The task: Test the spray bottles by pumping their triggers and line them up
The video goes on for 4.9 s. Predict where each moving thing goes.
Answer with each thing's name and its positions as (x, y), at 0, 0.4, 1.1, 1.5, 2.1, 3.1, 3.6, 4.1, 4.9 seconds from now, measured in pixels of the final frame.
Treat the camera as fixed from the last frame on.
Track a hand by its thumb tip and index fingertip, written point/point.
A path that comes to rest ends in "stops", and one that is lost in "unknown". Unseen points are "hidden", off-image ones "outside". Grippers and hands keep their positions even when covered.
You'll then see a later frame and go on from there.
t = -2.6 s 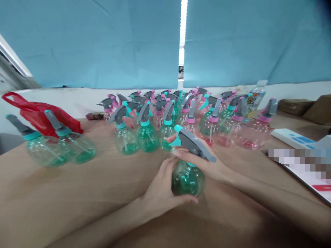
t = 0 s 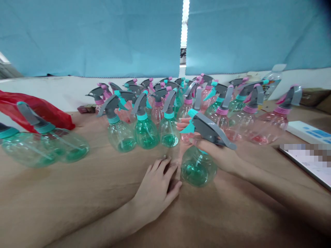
right hand: (191, 141)/(196, 142) (190, 140)/(182, 134) (190, 141)/(186, 139) (193, 142)/(190, 144) (194, 144)/(190, 142) (188, 143)/(182, 140) (189, 142)/(184, 140) (190, 141)/(189, 143) (191, 141)/(190, 142)

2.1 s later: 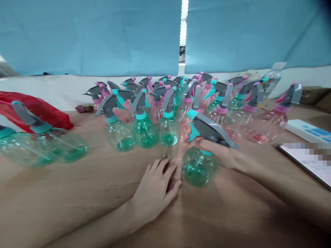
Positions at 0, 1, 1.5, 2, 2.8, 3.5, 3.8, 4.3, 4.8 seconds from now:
right hand: (194, 144)/(189, 142) (187, 142)/(181, 139) (188, 141)/(183, 140) (189, 140)/(188, 142) (190, 140)/(189, 142) (189, 142)/(188, 144) (191, 142)/(190, 142) (194, 143)/(188, 141) (190, 143)/(180, 135)

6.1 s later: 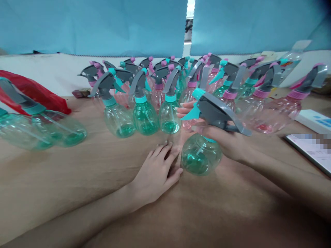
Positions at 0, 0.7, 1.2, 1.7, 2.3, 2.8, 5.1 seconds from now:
right hand: (195, 129)/(181, 115) (194, 128)/(182, 116) (198, 128)/(204, 134) (197, 129)/(193, 132) (191, 128)/(182, 109) (191, 128)/(180, 108) (197, 130)/(190, 131)

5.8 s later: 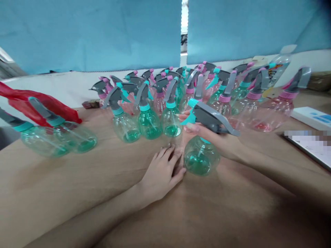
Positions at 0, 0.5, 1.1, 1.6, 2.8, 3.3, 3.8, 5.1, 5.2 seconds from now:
green spray bottle with grey and teal trigger: (202, 147) (202, 147) (132, 162) (99, 141) (98, 129) stops
green spray bottle with grey and teal trigger: (124, 121) (124, 121) (124, 121) (124, 121) (124, 121) (125, 129) (130, 169) (204, 151) (204, 150)
left hand: (184, 170)/(182, 154) (185, 169)/(182, 152) (114, 184)/(119, 168) (84, 189)/(89, 175) (85, 188)/(89, 175) (84, 188)/(92, 176) (135, 192)/(123, 153) (183, 176)/(180, 151) (183, 175)/(181, 151)
right hand: (186, 127)/(184, 119) (202, 149)/(202, 124) (118, 165)/(125, 144) (79, 138)/(90, 128) (119, 128)/(130, 116) (113, 129)/(124, 117) (122, 186)/(115, 161) (192, 127)/(194, 134) (192, 126)/(200, 136)

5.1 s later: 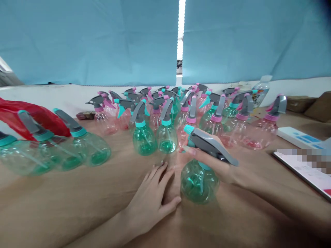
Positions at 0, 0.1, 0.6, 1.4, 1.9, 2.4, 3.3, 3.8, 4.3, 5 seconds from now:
right hand: (188, 149)/(190, 156) (188, 148)/(196, 158) (185, 152)/(180, 147) (190, 159)/(180, 144) (193, 162)/(180, 147) (191, 161)/(181, 156) (192, 160)/(187, 160) unknown

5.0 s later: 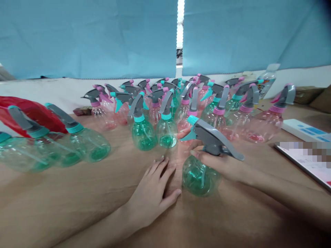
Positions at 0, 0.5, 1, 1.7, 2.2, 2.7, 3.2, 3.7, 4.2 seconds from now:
right hand: (197, 154)/(181, 138) (196, 155)/(180, 138) (197, 155)/(181, 141) (199, 156)/(184, 145) (197, 151)/(194, 151) (197, 153)/(183, 144) (197, 154)/(181, 135) stops

